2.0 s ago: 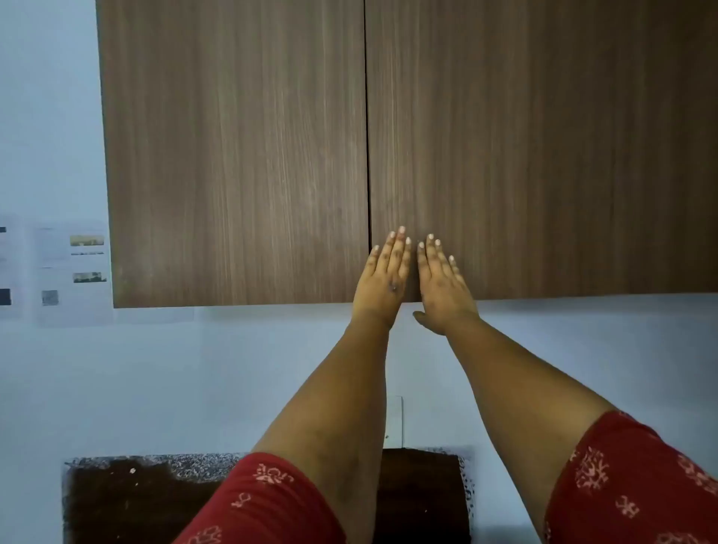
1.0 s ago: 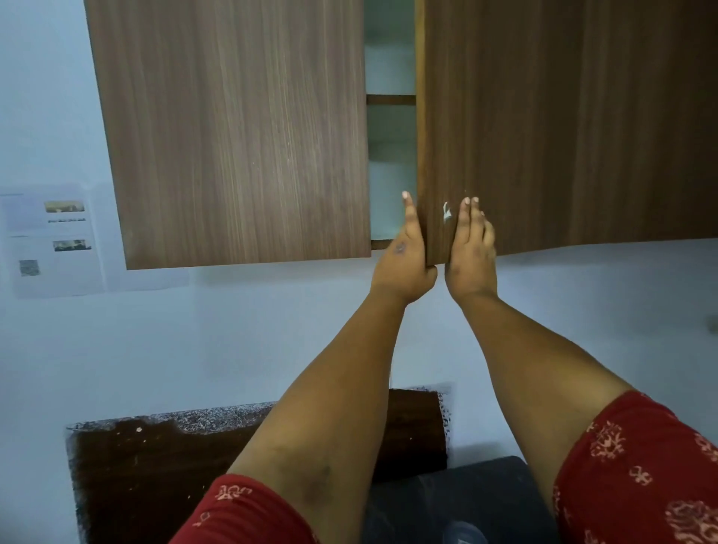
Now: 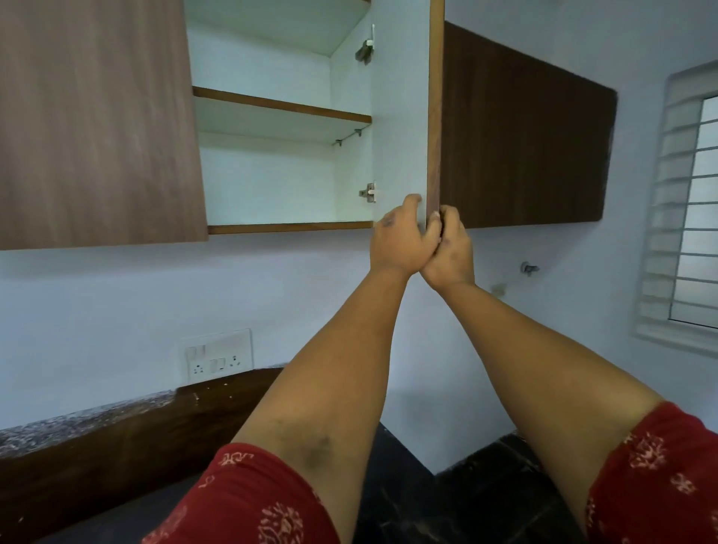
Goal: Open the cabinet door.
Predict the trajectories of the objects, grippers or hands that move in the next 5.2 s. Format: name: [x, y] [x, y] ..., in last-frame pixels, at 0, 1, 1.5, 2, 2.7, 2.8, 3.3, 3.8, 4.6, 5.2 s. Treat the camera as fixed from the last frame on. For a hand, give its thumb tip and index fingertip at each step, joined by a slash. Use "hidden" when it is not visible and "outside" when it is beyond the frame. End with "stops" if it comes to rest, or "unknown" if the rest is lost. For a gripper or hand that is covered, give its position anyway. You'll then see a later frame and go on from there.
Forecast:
wooden cabinet door: [406, 101] [462, 121] [425, 143] stops
wooden cabinet door: [95, 118] [95, 118] [95, 118] [95, 118] [95, 118] [95, 118] [22, 84] outside outside outside
left hand: [433, 208]/[419, 192] [524, 238]/[520, 233] [376, 240]/[360, 206] [194, 245]/[167, 202] [172, 246]/[156, 193] [172, 244]/[157, 194] [183, 239]/[175, 207] [106, 224]/[102, 203] outside unknown
right hand: [417, 221]/[431, 212] [520, 226]/[542, 215] [397, 242]/[402, 210] [213, 238]/[229, 212] [189, 215]/[219, 194] [194, 217]/[219, 201] [196, 224]/[204, 218] [129, 229]/[148, 220] outside unknown

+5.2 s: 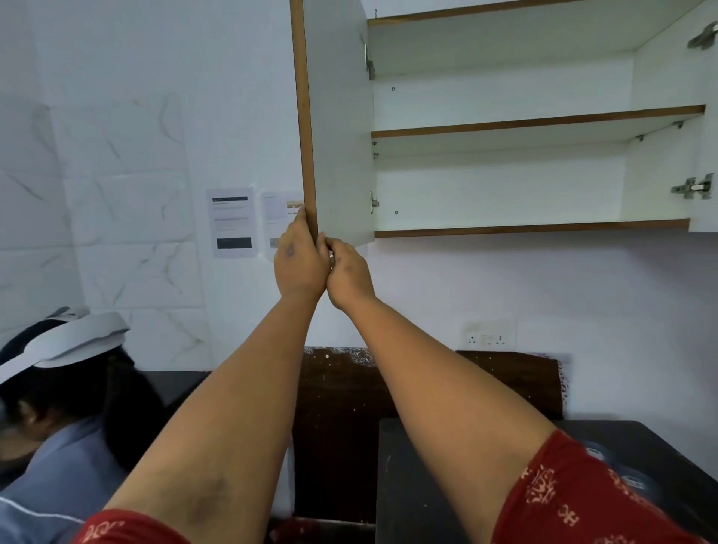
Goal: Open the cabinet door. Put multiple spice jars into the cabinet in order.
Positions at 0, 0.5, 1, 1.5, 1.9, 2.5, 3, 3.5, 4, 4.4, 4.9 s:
wooden cabinet door: [334, 118] [346, 228] stops
steel-lidded glass jar of cinnamon: hidden [518, 508] [518, 508] [518, 508] [521, 516] [505, 445] [473, 383] [468, 362] [471, 348] [469, 338] [449, 243]
left hand: [315, 232]/[301, 210] [428, 329]/[400, 291] [541, 502]/[501, 456] [550, 521]/[503, 472] [544, 506]/[507, 485] [510, 420]/[469, 421] [487, 372]/[459, 376] [463, 346]/[455, 361] [460, 336]/[466, 345] [458, 326]/[460, 336] [434, 238]/[437, 248]
right hand: [328, 245]/[319, 242] [451, 322]/[451, 310] [606, 487]/[613, 478] [580, 540]/[580, 524] [566, 527]/[566, 507] [513, 441]/[514, 440] [488, 369]/[474, 376] [472, 348]/[463, 354] [483, 336]/[469, 340] [473, 328]/[467, 334] [438, 255]/[457, 237]

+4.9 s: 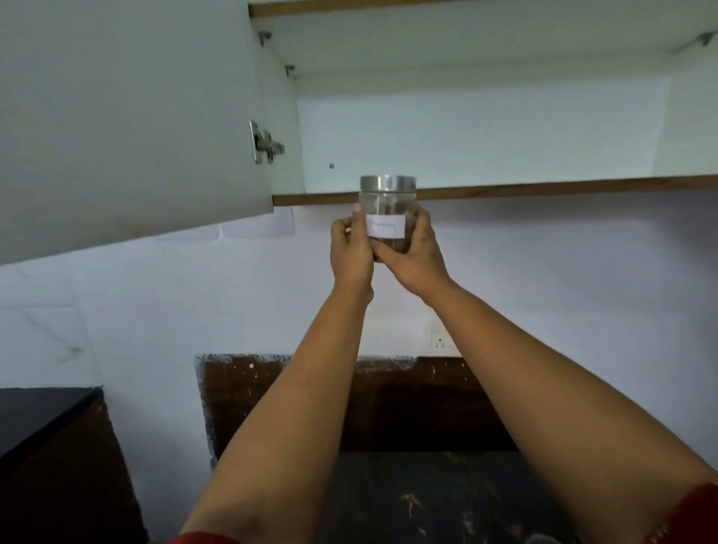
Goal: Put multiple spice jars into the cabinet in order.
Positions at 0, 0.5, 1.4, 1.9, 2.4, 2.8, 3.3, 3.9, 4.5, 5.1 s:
steel-lidded glass jar of cinnamon: [388, 216] [370, 154] [305, 164] stops
steel-lidded glass jar of black pepper: outside outside outside outside outside outside outside outside [395, 524] [417, 483]
left hand: [359, 208]/[368, 225] [329, 178]/[322, 181] [328, 187]/[320, 183] [335, 195]/[323, 183] [337, 202]/[325, 184] [337, 203]/[317, 184] [383, 295]/[353, 277] outside/[385, 535] [360, 514]/[391, 543] [391, 481]/[419, 496]
right hand: [366, 241]/[404, 206] [350, 178]/[384, 154] [305, 186]/[326, 167] [305, 187]/[326, 167] [307, 183]/[343, 150] [330, 180]/[353, 168] [436, 363]/[461, 331] outside/[423, 536] [386, 477]/[403, 474] [418, 456]/[449, 484]

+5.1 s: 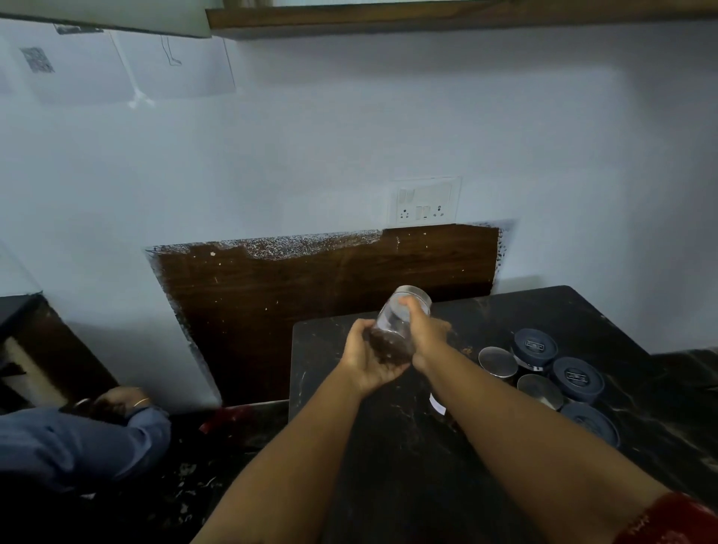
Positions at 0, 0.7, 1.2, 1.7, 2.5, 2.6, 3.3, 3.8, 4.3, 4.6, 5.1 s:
steel-lidded glass jar of black pepper: [398, 323] [406, 290] [406, 261] [409, 194] outside outside outside stops
left hand: [378, 322]/[401, 331] [394, 294]/[388, 277] [396, 264]/[387, 255] [388, 205]/[401, 209] outside outside/[286, 9] [310, 2]/[287, 5] [310, 1]/[285, 6] [311, 1]/[287, 8] [311, 0]/[284, 5] [312, 41]/[285, 7]
right hand: [400, 300]/[424, 321] [422, 280]/[404, 286] [397, 278]/[390, 266] [389, 221]/[422, 200] outside outside [295, 3]/outside [293, 5]/outside [299, 6]/outside outside [363, 37]/[360, 0]

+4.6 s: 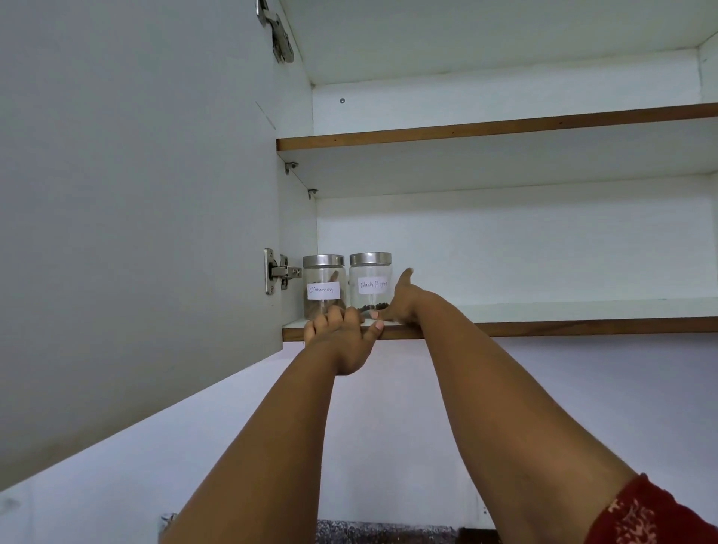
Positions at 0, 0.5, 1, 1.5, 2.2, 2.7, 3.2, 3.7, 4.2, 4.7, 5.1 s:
steel-lidded glass jar of cloves: outside outside outside outside outside outside outside outside [589, 311] [470, 280] [427, 283]
left hand: [378, 320]/[354, 316] [376, 353]/[353, 322] outside outside outside outside outside outside [534, 314]/[524, 322] [432, 315]/[407, 316] [426, 316]/[402, 315]
right hand: [372, 311]/[412, 266] [430, 354]/[426, 319] outside outside outside outside outside outside [540, 353]/[567, 309] [444, 311]/[479, 285] [406, 309]/[442, 293]

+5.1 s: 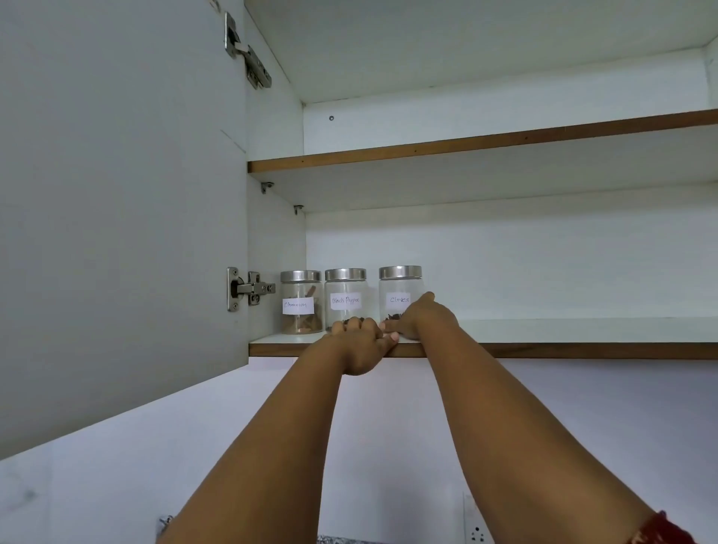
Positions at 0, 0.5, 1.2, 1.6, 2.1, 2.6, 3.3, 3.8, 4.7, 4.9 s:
left hand: [392, 333]/[374, 331] [397, 334]/[378, 331] [397, 334]/[376, 327] [394, 338]/[373, 328] outside outside unknown
right hand: [380, 324]/[422, 307] [379, 333]/[417, 313] [389, 328]/[438, 288] [431, 351]/[437, 338] outside outside unknown

